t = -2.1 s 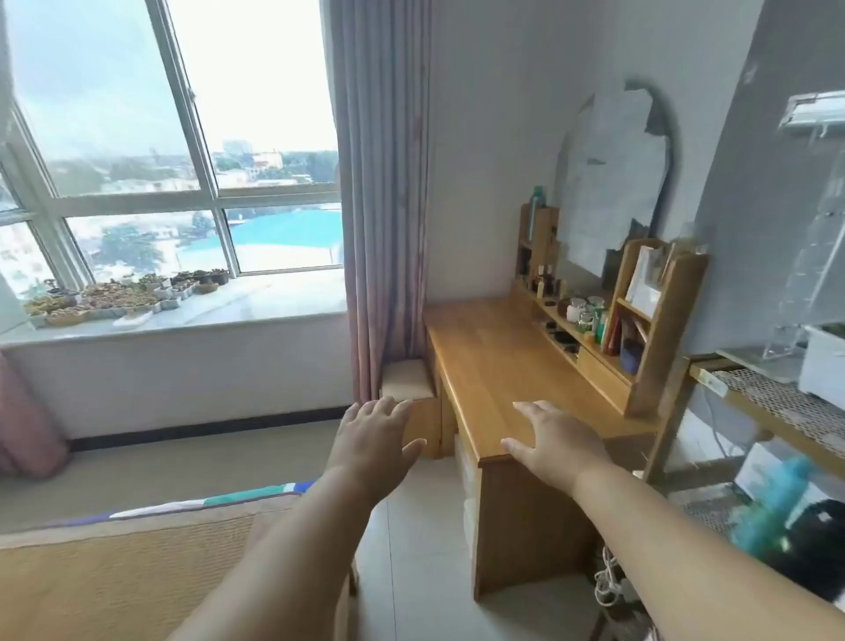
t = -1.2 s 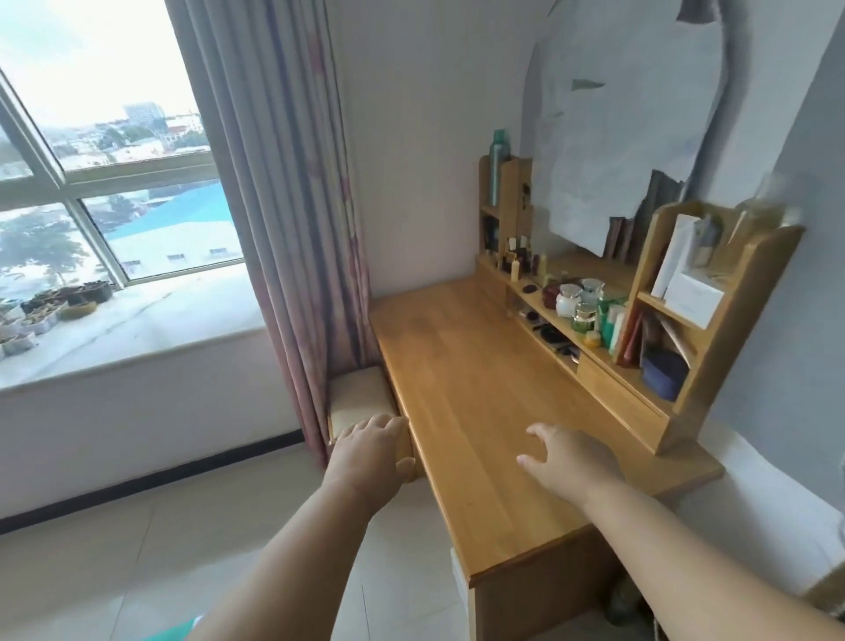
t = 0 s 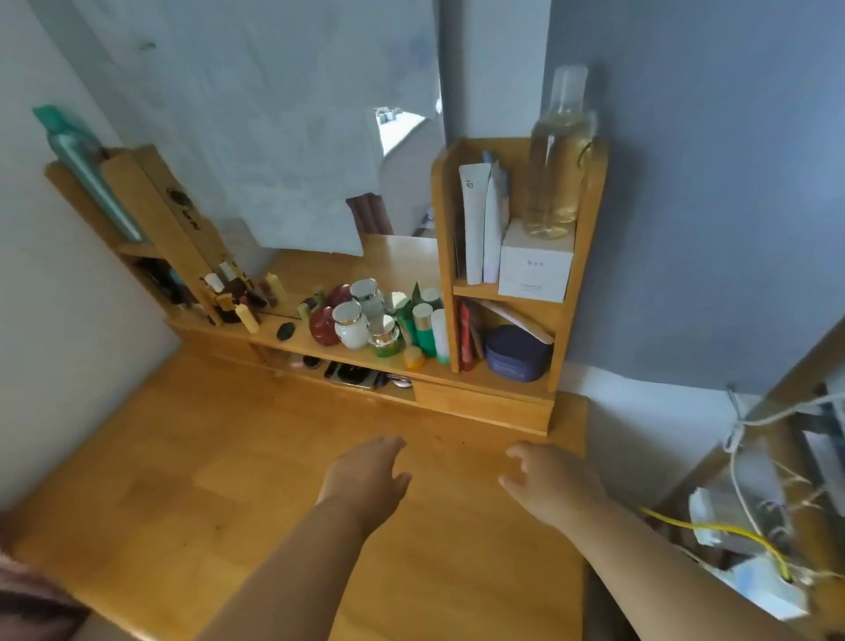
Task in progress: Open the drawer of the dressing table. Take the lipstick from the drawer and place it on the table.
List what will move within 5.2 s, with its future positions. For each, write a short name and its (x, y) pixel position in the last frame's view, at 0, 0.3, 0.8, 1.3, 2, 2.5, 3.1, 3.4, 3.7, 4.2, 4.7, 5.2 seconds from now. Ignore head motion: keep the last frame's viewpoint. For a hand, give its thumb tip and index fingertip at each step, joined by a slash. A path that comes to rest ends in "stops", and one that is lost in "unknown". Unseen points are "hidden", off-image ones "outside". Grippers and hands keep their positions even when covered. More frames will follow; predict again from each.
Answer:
small wooden drawer: (482, 406) (482, 406) (482, 406) (482, 406) (486, 411) (489, 422) (495, 427) (503, 426) stops
left hand: (412, 464)/(408, 431) (394, 443)/(397, 413) (406, 413)/(401, 388) (420, 406)/(411, 378) (418, 416)/(418, 383) (409, 439)/(404, 405) (408, 442)/(406, 411) (403, 429)/(402, 400) (408, 427)/(412, 420) (404, 421)/(409, 421) (427, 433)/(435, 410) (444, 439)/(450, 417)
right hand: (497, 465)/(504, 437) (477, 456)/(496, 436) (499, 440)/(536, 427) (507, 428)/(537, 414) (511, 429)/(534, 409) (503, 465)/(536, 438) (504, 476)/(532, 449) (507, 447)/(530, 419) (457, 418)/(464, 409) (459, 412)/(464, 418) (458, 415)/(462, 412) (450, 405)/(450, 396)

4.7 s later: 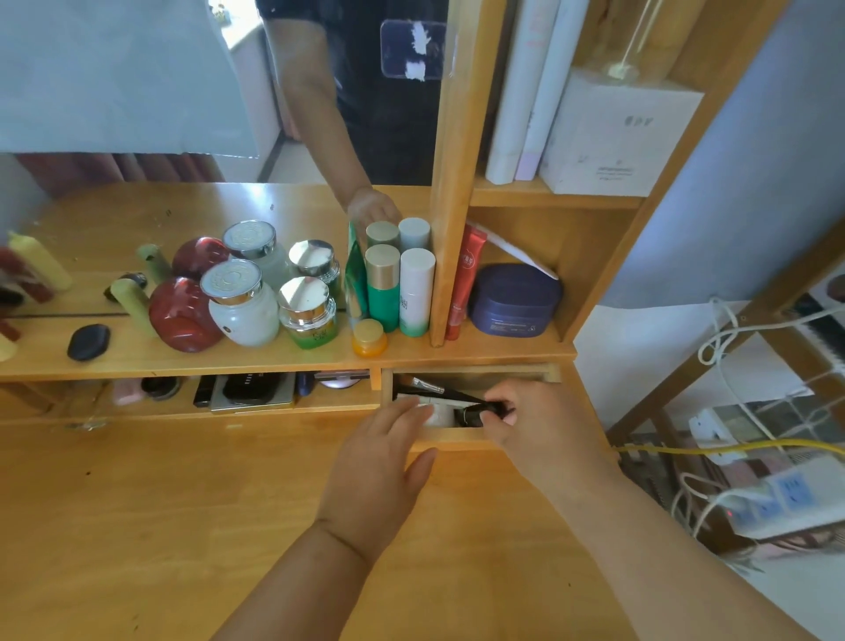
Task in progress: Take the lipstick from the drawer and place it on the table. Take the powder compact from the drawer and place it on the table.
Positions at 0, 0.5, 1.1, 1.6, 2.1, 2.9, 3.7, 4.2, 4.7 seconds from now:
black lipstick with gold band: (475, 415) (479, 424) (291, 514) outside outside stops
left hand: (436, 450)/(433, 410) (476, 452)/(476, 415) (301, 566)/(302, 541) (16, 636)/(0, 611) outside outside (211, 560)/(197, 469) (398, 480)/(405, 422) (397, 463)/(406, 449)
right hand: (482, 407)/(480, 400) (496, 397)/(487, 382) (287, 487)/(274, 480) outside outside outside (291, 532)/(292, 465) (486, 445)/(481, 395) (492, 429)/(481, 419)

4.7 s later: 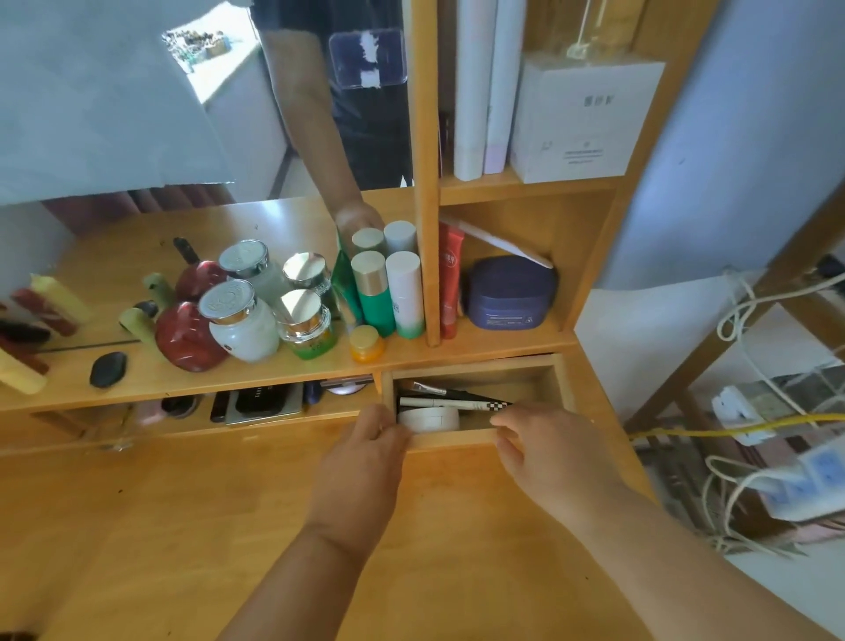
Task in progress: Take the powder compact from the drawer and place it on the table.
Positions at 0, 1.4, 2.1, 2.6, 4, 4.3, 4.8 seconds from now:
round white powder compact: (429, 419) (429, 417) (438, 414) (313, 473) outside (104, 632) (104, 632)
left hand: (401, 464)/(409, 450) (401, 447)/(402, 417) (409, 462)/(409, 397) (276, 533)/(271, 456) outside/(47, 623) outside/(65, 595) (280, 572)/(280, 483)
right hand: (491, 425)/(481, 415) (429, 423)/(421, 393) (442, 449)/(452, 382) (299, 526)/(328, 431) outside/(108, 610) outside/(179, 575) (414, 551)/(420, 468)

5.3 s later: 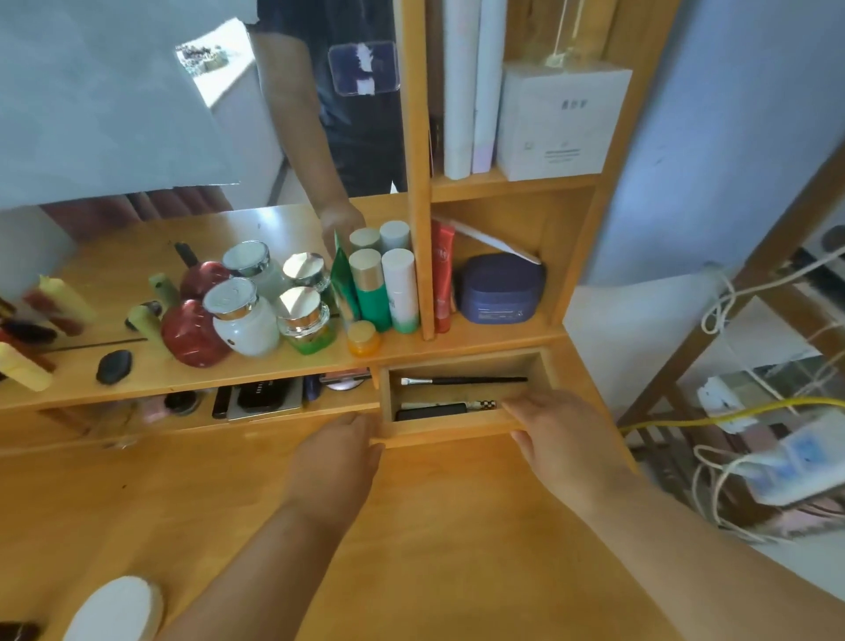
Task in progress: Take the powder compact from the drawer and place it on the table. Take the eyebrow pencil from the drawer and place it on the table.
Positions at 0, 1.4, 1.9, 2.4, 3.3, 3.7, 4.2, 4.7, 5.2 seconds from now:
white eyebrow pencil with checkered end: (450, 404) (420, 402) (429, 396) (439, 393) (441, 393) (441, 389) (332, 474) (206, 637) outside
left hand: (385, 431)/(385, 405) (383, 425)/(386, 419) (382, 428)/(386, 419) (383, 427)/(386, 418) (410, 406)/(404, 363) (408, 392)/(417, 379) (321, 433)/(328, 420) (240, 549)/(246, 534) (206, 556)/(230, 553)
right hand: (505, 417)/(493, 386) (441, 398)/(488, 432) (440, 402)/(469, 426) (441, 402)/(475, 398) (472, 427)/(488, 405) (480, 414)/(478, 389) (366, 548)/(352, 540) outside outside

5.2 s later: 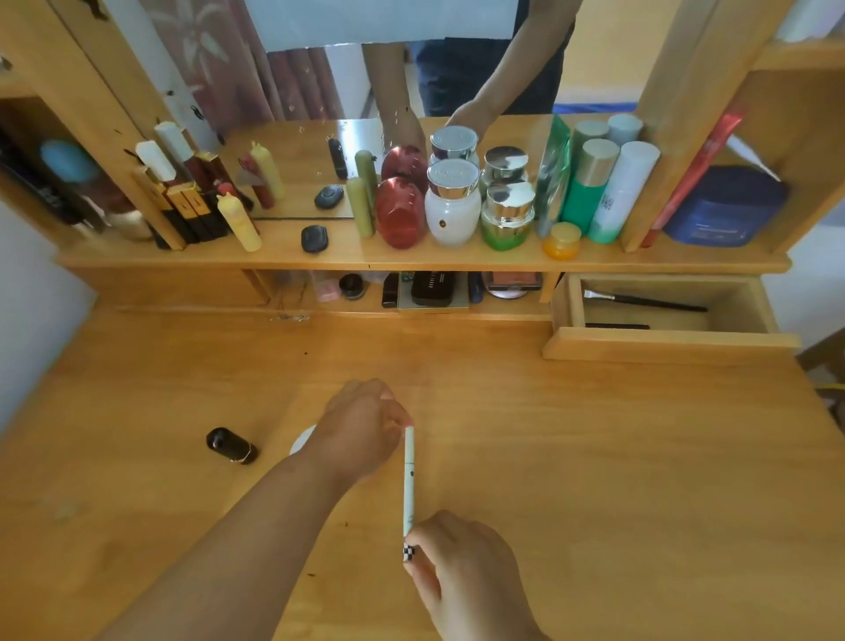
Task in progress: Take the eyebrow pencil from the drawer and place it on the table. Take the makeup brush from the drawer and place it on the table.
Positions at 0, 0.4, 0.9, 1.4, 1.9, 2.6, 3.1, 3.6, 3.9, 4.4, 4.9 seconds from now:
white eyebrow pencil with checkered end: (408, 493) (407, 493) (431, 430) stops
thin black makeup brush: (644, 301) (644, 301) (644, 301) (644, 301) (644, 301) (644, 301) (631, 299) (646, 289) (647, 282) (658, 288) (594, 339)
left hand: (397, 419)/(416, 421) (392, 413)/(413, 415) (413, 404)/(436, 394) (556, 354)/(547, 310) (575, 346)/(579, 335) (568, 360)/(573, 351) (565, 364)/(572, 355) (585, 342)/(578, 340) (603, 276)/(573, 256) (611, 278)/(612, 283) (517, 293)/(518, 286)
right hand: (409, 568)/(411, 555) (404, 588)/(411, 556) (501, 557)/(508, 530) (741, 422)/(750, 386) (762, 357)/(761, 342) (697, 291)/(682, 282) (701, 247)/(676, 276) (679, 267)/(674, 281) (680, 276)/(677, 281) (680, 284)/(675, 286) (668, 396)/(668, 403)

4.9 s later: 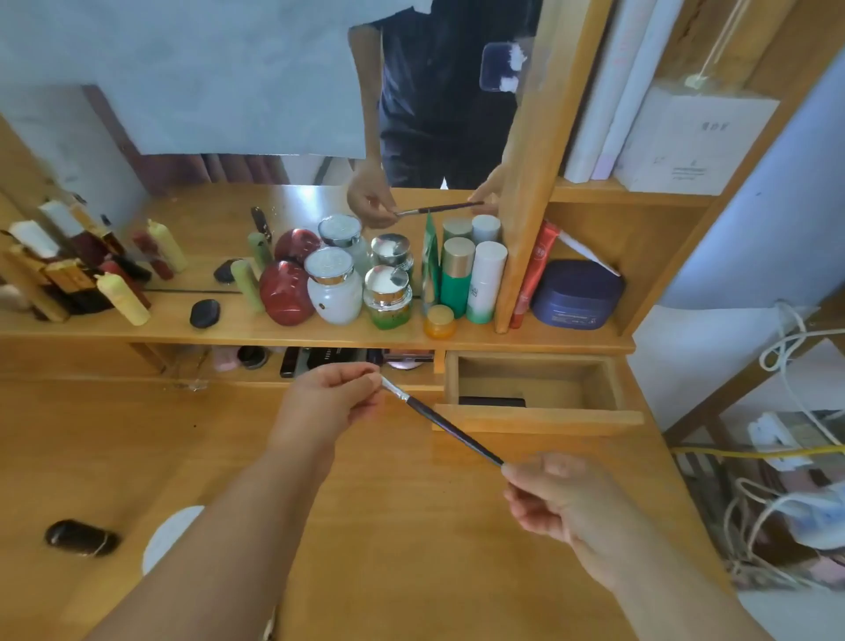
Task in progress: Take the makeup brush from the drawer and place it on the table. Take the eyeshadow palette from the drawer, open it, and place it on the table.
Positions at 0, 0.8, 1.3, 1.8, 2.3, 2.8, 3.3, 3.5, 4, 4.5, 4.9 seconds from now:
small wooden drawer: (535, 394) (535, 394) (535, 394) (535, 394) (535, 394) (528, 398) (534, 416) (535, 416) (538, 419) (539, 411) (534, 398)
thin black makeup brush: (446, 424) hidden hidden (342, 606) stops
slim black eyeshadow palette: (492, 402) (492, 402) (492, 402) (492, 402) (492, 402) (492, 402) (492, 402) (492, 402) (480, 423) (499, 427) (517, 402)

